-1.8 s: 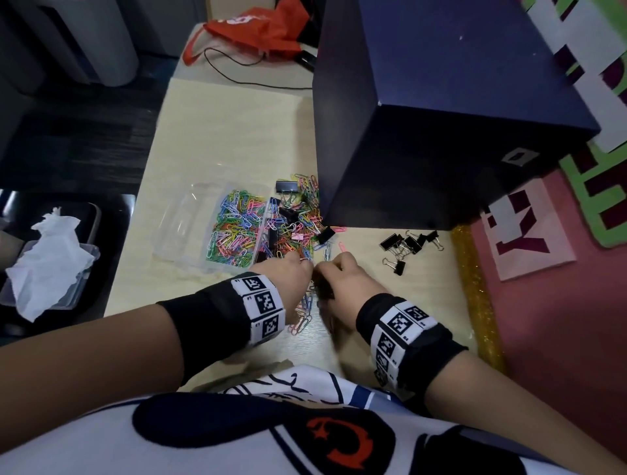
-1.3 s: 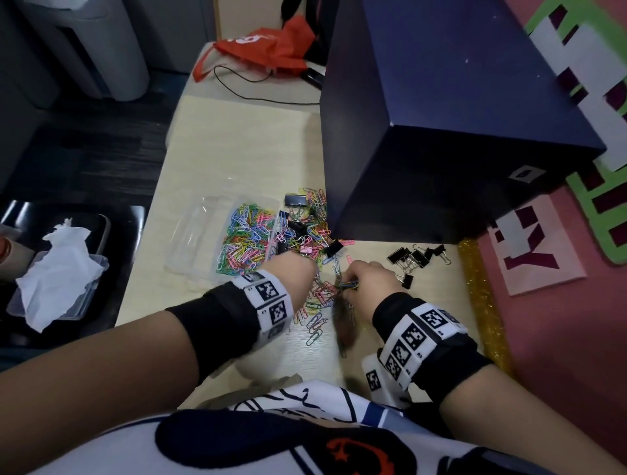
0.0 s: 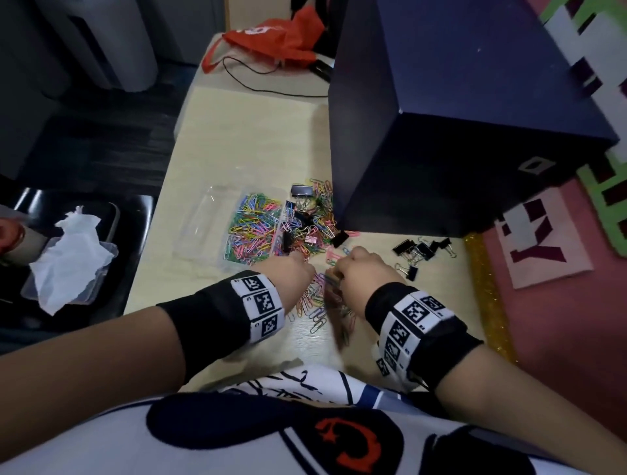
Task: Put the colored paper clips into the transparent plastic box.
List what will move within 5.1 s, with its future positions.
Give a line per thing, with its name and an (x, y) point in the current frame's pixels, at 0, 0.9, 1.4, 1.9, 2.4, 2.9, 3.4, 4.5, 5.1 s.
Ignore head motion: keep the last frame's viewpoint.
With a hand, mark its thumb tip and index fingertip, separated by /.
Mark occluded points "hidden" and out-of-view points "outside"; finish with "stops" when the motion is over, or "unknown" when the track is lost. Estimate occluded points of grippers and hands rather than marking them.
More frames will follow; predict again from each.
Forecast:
pile of colored paper clips: (317, 294) (317, 294) (317, 294) (317, 294) (339, 301) (340, 301) (347, 297) stops
left hand: (279, 287)/(297, 274) (284, 289)/(296, 276) (304, 288)/(306, 273) (377, 250)/(373, 219) (307, 299)/(316, 273) (312, 288)/(317, 279) (310, 243)/(304, 234) (282, 269)/(292, 260) (283, 277)/(291, 265)
right hand: (350, 281)/(335, 266) (347, 288)/(333, 267) (328, 285)/(329, 272) (427, 252)/(435, 238) (361, 293)/(342, 267) (352, 298)/(339, 281) (339, 263)/(343, 251) (356, 294)/(342, 277) (338, 282)/(320, 259)

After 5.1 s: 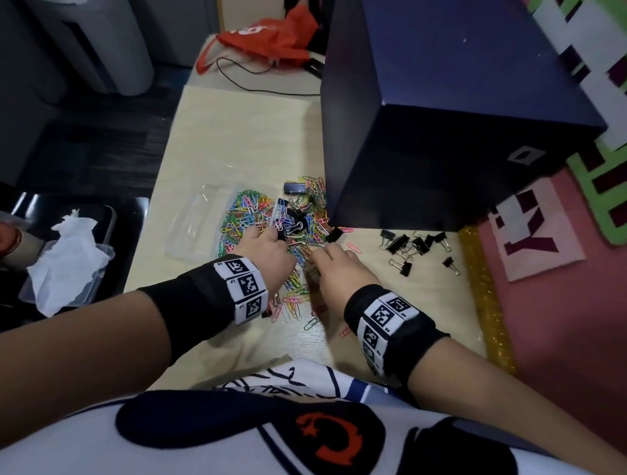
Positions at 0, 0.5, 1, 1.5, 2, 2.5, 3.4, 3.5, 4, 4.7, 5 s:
black binder clip: (334, 235) (334, 235) (334, 235) (334, 235) (338, 257) (380, 249) hidden hidden hidden hidden hidden
left hand: (276, 275)/(284, 262) (292, 251)/(284, 247) (352, 234)/(350, 207) (268, 314)/(266, 294) (261, 291)/(265, 290) (293, 262)/(297, 268) (329, 258)/(334, 247) (329, 256)/(335, 247) (285, 270)/(287, 258) (292, 296)/(304, 259) (290, 280)/(292, 256)
right hand: (331, 279)/(313, 256) (339, 266)/(331, 266) (402, 252)/(399, 239) (341, 259)/(329, 238) (342, 260)/(334, 258) (377, 242)/(374, 239) (327, 265)/(332, 259) (332, 263)/(334, 258) (389, 242)/(385, 228) (336, 260)/(314, 223) (333, 276)/(313, 264)

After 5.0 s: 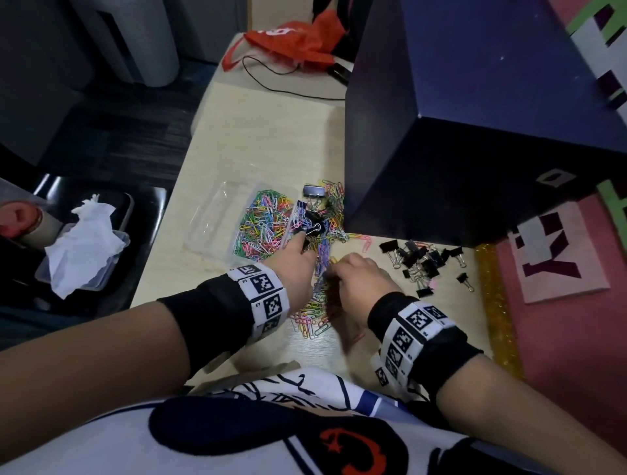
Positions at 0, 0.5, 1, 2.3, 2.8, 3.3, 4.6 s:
pile of colored paper clips: (317, 296) (319, 293) (314, 298) (324, 307) stops
left hand: (304, 282)/(307, 258) (291, 283)/(305, 269) (286, 282)/(295, 273) (335, 301)/(347, 261) (344, 297)/(352, 261) (345, 307)/(347, 279) (317, 285)/(329, 271)
right hand: (347, 282)/(327, 268) (350, 285)/(326, 257) (347, 288)/(318, 264) (403, 274)/(403, 258) (398, 264)/(395, 241) (404, 275)/(383, 235) (366, 288)/(346, 274)

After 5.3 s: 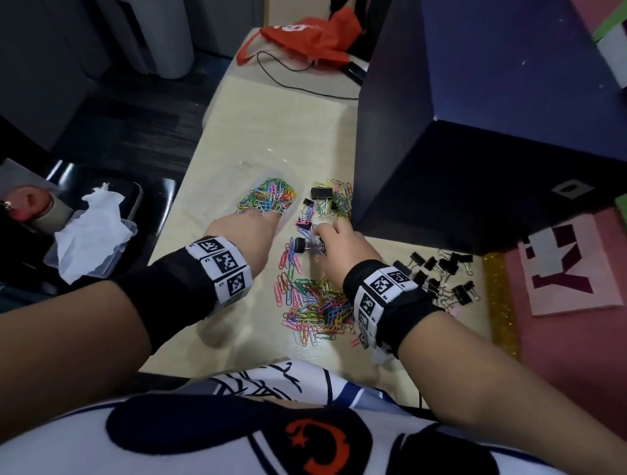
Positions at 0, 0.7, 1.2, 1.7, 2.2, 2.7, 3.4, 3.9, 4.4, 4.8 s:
left hand: (256, 245)/(264, 228) (292, 255)/(307, 237) (307, 251)/(315, 244) (346, 259)/(358, 243) (325, 286)/(328, 261) (307, 277)/(307, 260) (294, 252)/(304, 239) (313, 260)/(315, 244) (303, 270)/(304, 251) (293, 266)/(290, 249)
right hand: (325, 249)/(319, 233) (354, 254)/(341, 241) (420, 256)/(415, 245) (427, 270)/(421, 246) (346, 267)/(330, 228) (323, 246)/(326, 224) (339, 260)/(341, 253) (398, 254)/(405, 246) (326, 222)/(324, 201) (330, 217)/(318, 207)

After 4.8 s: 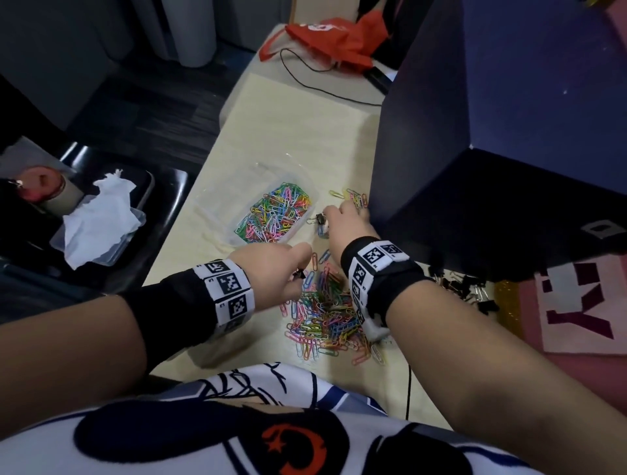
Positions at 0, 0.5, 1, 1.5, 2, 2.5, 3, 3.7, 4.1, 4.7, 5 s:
transparent plastic box: (264, 207) (264, 207) (264, 207) (264, 207) (264, 207) (264, 207) (264, 207) (270, 198) (286, 191) (315, 207) (321, 216)
left hand: (301, 278)/(300, 260) (315, 273)/(312, 259) (396, 275)/(413, 249) (326, 292)/(326, 276) (308, 296)/(318, 267) (335, 278)/(337, 235) (319, 271)/(322, 253) (261, 241)/(268, 232) (273, 229)/(281, 221) (291, 237)/(296, 236) (297, 243)/(300, 233)
right hand: (344, 229)/(331, 217) (354, 240)/(350, 232) (458, 302)/(464, 290) (356, 250)/(346, 239) (333, 227)/(324, 219) (407, 280)/(405, 267) (342, 232)/(334, 231) (325, 223)/(323, 201) (325, 264)/(324, 247) (361, 266)/(355, 258) (354, 288)/(336, 272)

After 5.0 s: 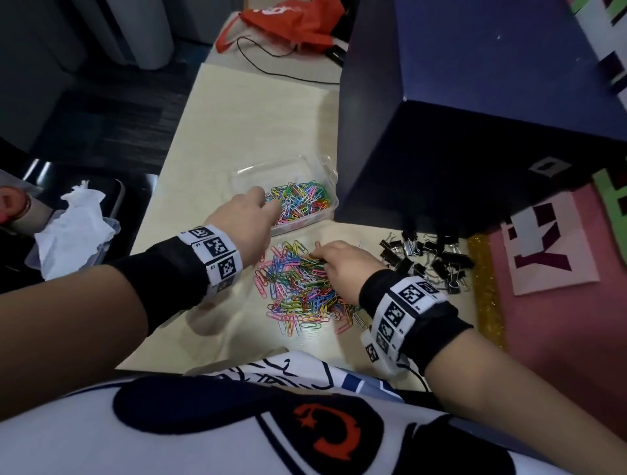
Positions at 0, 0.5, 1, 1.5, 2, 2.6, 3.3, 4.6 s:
pile of colored paper clips: (300, 286) (317, 277) (313, 276) (314, 265) (290, 271) (290, 271) (293, 272) (282, 273)
left hand: (265, 225)/(268, 215) (294, 289)/(299, 253) (282, 328)/(298, 250) (284, 265)/(288, 254) (294, 208)/(295, 201) (265, 213)/(273, 208) (267, 266)/(271, 253) (255, 284)/(259, 250)
right hand: (328, 262)/(310, 249) (323, 303)/(334, 257) (311, 303)/(331, 243) (335, 267)/(327, 251) (330, 259)/(330, 243) (299, 207)/(308, 183) (311, 266)/(308, 252) (281, 282)/(289, 243)

